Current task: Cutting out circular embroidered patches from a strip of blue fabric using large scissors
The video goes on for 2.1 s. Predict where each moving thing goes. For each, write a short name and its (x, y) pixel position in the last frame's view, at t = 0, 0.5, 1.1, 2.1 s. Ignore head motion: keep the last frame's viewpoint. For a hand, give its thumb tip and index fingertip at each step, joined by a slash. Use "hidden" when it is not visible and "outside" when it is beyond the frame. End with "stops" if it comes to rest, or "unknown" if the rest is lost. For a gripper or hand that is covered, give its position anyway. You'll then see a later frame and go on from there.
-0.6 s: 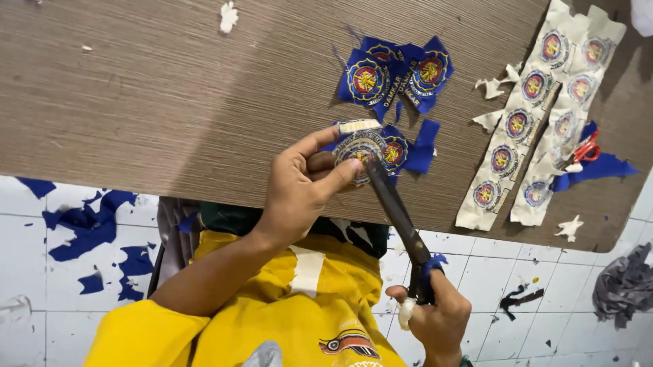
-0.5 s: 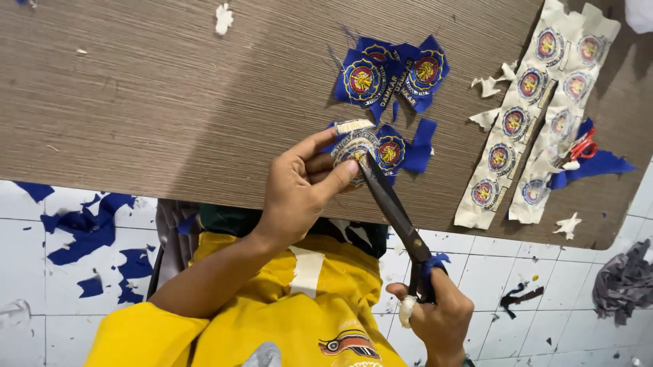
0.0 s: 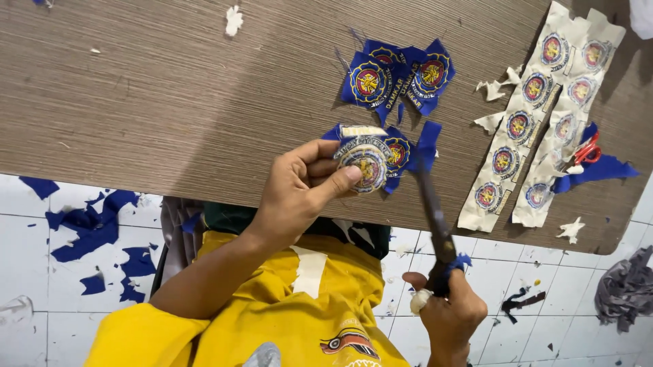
large black scissors: (440, 232) (412, 231) (408, 227) (519, 209)
round embroidered patch with white backing: (362, 160) (363, 146) (359, 143) (388, 173)
left hand: (355, 172)/(348, 150) (348, 170)/(345, 151) (355, 176)/(340, 169) (373, 198)/(372, 167)
right hand: (430, 284)/(439, 292) (389, 265)/(427, 291) (378, 271)/(416, 288) (456, 243)/(424, 238)

